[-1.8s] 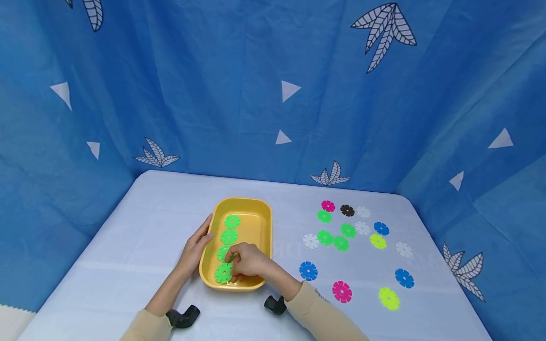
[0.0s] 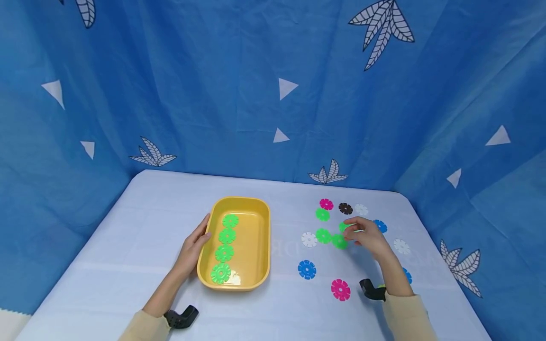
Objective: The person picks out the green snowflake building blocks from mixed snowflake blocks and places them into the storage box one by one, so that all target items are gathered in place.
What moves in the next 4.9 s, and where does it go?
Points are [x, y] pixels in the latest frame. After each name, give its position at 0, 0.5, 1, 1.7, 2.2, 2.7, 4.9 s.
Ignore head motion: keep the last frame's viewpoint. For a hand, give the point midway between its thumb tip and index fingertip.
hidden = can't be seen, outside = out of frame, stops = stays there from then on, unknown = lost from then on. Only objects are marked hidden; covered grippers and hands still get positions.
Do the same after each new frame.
green snowflake block: [340, 242] [340, 242] [340, 242] [340, 241] [341, 241] [346, 241] [247, 267]
right hand: [344, 230] [349, 239] [345, 243] [343, 246] [347, 246] [353, 243] [243, 262]

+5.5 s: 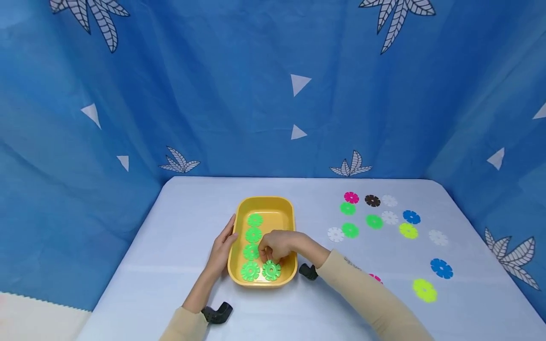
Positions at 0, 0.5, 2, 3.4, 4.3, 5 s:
green snowflake block: [350, 230] [350, 230] [350, 230] [352, 226] [355, 227] [342, 216]
right hand: [271, 265] [272, 263] [356, 225] [354, 228] [360, 225] [348, 212]

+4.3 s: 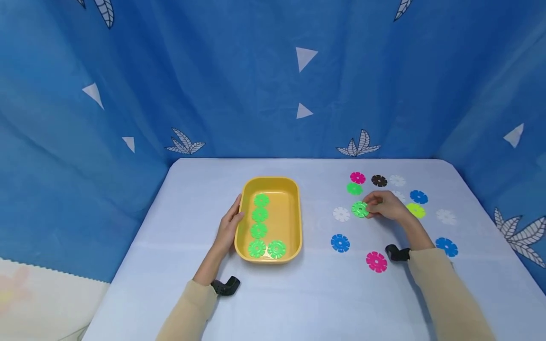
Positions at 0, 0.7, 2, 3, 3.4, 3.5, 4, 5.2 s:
green snowflake block: [361, 209] [348, 199] [273, 217] [275, 230] stops
right hand: [365, 207] [354, 195] [274, 211] [275, 226] [275, 226] [275, 226] [276, 223] [353, 188]

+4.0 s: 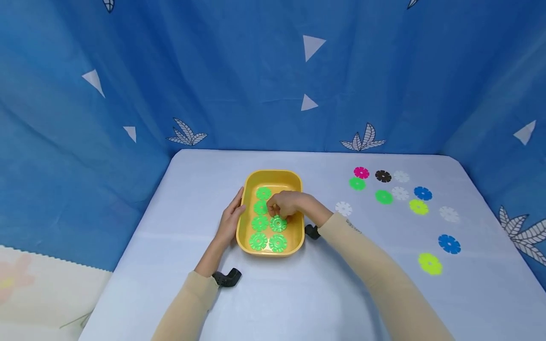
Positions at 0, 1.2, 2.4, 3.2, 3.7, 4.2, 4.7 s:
green snowflake block: [384, 196] [384, 196] [384, 196] [384, 196] [385, 196] [384, 196] [359, 186]
right hand: [278, 218] [358, 184] [390, 195] [388, 198] [388, 198] [391, 193] [364, 183]

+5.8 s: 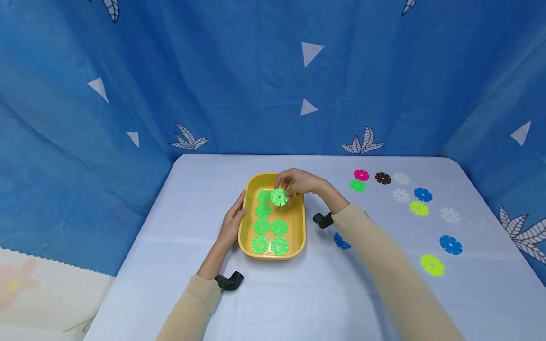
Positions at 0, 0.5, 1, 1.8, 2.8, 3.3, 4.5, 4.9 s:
green snowflake block: [279, 197] [277, 206] [278, 210] stops
right hand: [280, 193] [278, 200] [279, 204] [281, 204] [300, 192] [359, 179] [363, 188] [366, 186]

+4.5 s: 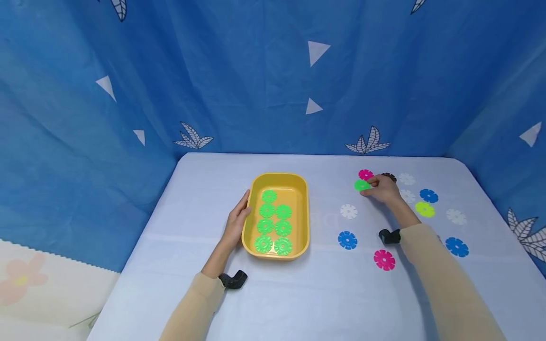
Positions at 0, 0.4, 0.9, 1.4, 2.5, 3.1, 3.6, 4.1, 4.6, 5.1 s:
green snowflake block: [363, 186] [364, 185] [368, 188] [360, 181] [301, 172] [286, 188] [286, 193] [285, 196] stops
right hand: [368, 188] [371, 187] [376, 185] [369, 178] [306, 168] [288, 183] [288, 186] [286, 188] stops

